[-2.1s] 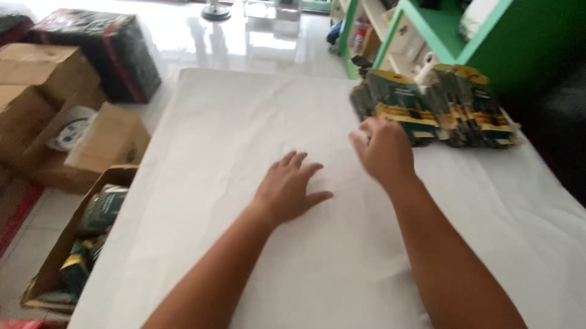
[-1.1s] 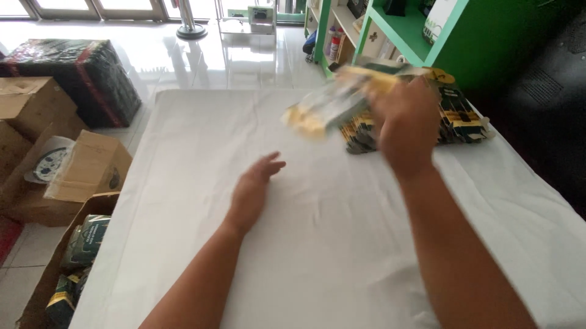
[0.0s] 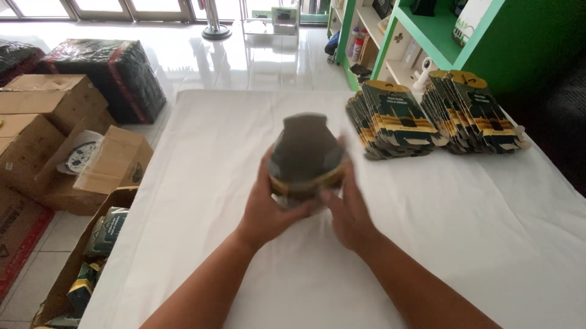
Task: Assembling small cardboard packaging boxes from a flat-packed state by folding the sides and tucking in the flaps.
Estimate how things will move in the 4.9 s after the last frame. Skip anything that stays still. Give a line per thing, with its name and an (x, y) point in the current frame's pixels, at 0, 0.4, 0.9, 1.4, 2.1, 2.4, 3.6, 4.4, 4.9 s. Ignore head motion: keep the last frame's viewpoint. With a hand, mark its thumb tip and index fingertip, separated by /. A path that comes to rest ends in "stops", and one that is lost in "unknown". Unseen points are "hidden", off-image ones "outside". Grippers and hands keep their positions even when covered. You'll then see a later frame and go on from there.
green and gold packaging box: (307, 166) (315, 177) (313, 186) (304, 192) (310, 195) (309, 192) (329, 172) (315, 166) (307, 166)
left hand: (317, 207)/(277, 139) (323, 204)/(259, 146) (294, 192)/(293, 184) (307, 206)/(311, 185) (311, 224)/(311, 214) (317, 226)/(307, 206) (318, 204)/(319, 174) (302, 196)/(301, 187) (307, 195)/(299, 192)
right hand: (323, 190)/(330, 149) (326, 190)/(330, 166) (337, 190)/(333, 180) (318, 232)/(327, 197) (314, 219)/(313, 208) (313, 225)/(324, 202) (323, 201)/(333, 178) (321, 202)/(321, 195) (313, 203)/(319, 199)

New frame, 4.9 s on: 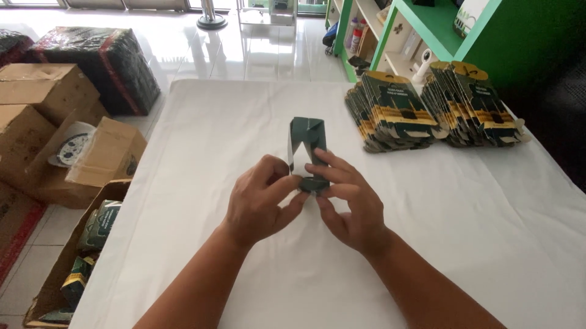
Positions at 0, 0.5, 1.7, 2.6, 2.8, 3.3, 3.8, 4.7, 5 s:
green and gold packaging box: (308, 157) (309, 156) (324, 172) (311, 172) (313, 172) (298, 165) (306, 158) (320, 182) (313, 175)
left hand: (306, 188)/(298, 185) (313, 198)/(300, 176) (314, 195)/(284, 195) (308, 190)/(315, 165) (320, 199)/(320, 168) (308, 182)/(304, 174) (288, 168)/(283, 143) (322, 230)/(318, 199) (314, 215)/(306, 184)
right hand: (313, 196)/(320, 192) (310, 194)/(308, 186) (322, 176)/(322, 173) (330, 176)/(326, 164) (327, 176)/(322, 165) (316, 186)/(318, 164) (327, 182)/(352, 136) (343, 176)/(337, 164) (311, 192)/(322, 148)

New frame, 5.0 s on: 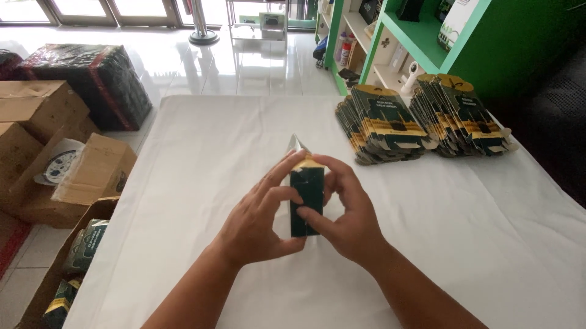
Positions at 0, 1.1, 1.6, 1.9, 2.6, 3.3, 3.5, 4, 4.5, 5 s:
green and gold packaging box: (306, 190) (303, 191) (305, 186) (289, 137) (296, 184) (302, 195) (303, 189) (297, 189) stops
left hand: (308, 231)/(298, 200) (304, 227)/(282, 182) (313, 223)/(292, 183) (267, 171)/(244, 151) (321, 227)/(276, 148) (315, 224)/(282, 163) (322, 223)/(279, 155) (294, 200)/(286, 173) (286, 192)/(279, 178) (285, 192)/(278, 176)
right hand: (304, 208)/(314, 162) (311, 214)/(324, 169) (313, 215)/(322, 185) (335, 172)/(381, 132) (336, 191)/(317, 161) (350, 194)/(323, 183) (339, 195)/(330, 170) (314, 193)/(312, 165) (319, 194)/(326, 166) (316, 193)/(324, 173)

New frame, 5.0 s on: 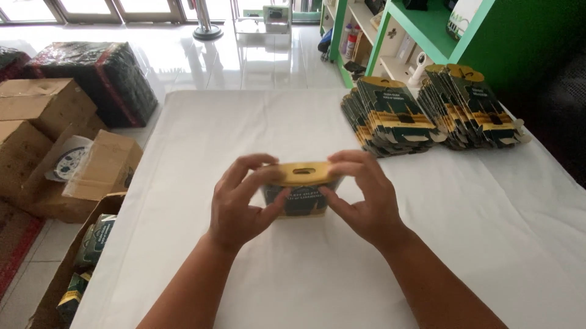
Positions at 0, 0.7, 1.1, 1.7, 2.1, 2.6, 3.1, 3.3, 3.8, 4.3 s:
green and gold packaging box: (299, 188) (314, 188) (303, 168) (275, 170) (10, 197) hidden hidden hidden hidden (80, 257)
green and gold packaging box: (396, 109) (396, 109) (396, 109) (396, 109) (396, 109) (396, 109) (396, 109) (398, 112) (422, 78) (292, 161)
left hand: (288, 189)/(282, 172) (298, 179)/(299, 171) (290, 192)/(260, 159) (275, 207)/(247, 156) (0, 223)/outside (161, 181)/(148, 162) (300, 198)/(293, 178) (299, 197)/(294, 178) (289, 172)/(286, 166) (268, 166)/(274, 162)
right hand: (320, 189)/(328, 169) (335, 180)/(332, 168) (328, 175)/(356, 139) (322, 179)/(314, 176) (317, 188)/(312, 186) (315, 190)/(311, 183) (374, 102)/(370, 111) (376, 117)/(395, 109) (416, 71)/(426, 68) (353, 159)/(361, 127)

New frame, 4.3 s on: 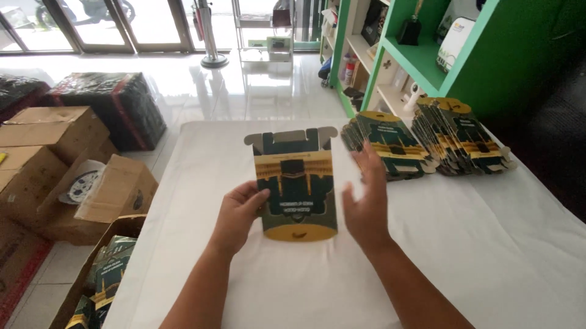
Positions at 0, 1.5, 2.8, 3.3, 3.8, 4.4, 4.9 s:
green and gold packaging box: (295, 185) (307, 206) (306, 206) (306, 204) (307, 206) (317, 196) (310, 210)
left hand: (273, 190)/(279, 186) (295, 214)/(297, 202) (299, 230)/(294, 211) (295, 228)/(293, 222) (301, 235)/(295, 225) (313, 221)/(298, 184) (304, 229)/(293, 206)
right hand: (349, 183)/(355, 155) (322, 217)/(312, 201) (311, 225)/(311, 211) (309, 227)/(316, 220) (298, 255)/(323, 220) (342, 193)/(336, 178) (322, 231)/(315, 211)

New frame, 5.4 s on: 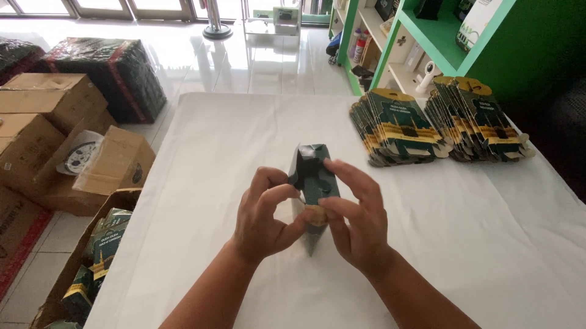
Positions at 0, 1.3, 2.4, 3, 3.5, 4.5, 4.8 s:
green and gold packaging box: (314, 192) (320, 180) (319, 181) (310, 182) (299, 175) (305, 186) (313, 199)
left hand: (312, 213)/(296, 193) (307, 200)/(306, 188) (309, 198)/(292, 190) (316, 200)/(315, 187) (306, 189)/(303, 180) (321, 229)/(307, 175) (323, 235)/(316, 196)
right hand: (327, 207)/(321, 202) (316, 197)/(322, 184) (340, 186)/(324, 175) (322, 190)/(321, 172) (321, 192)/(320, 172) (321, 201)/(315, 177) (329, 198)/(326, 163)

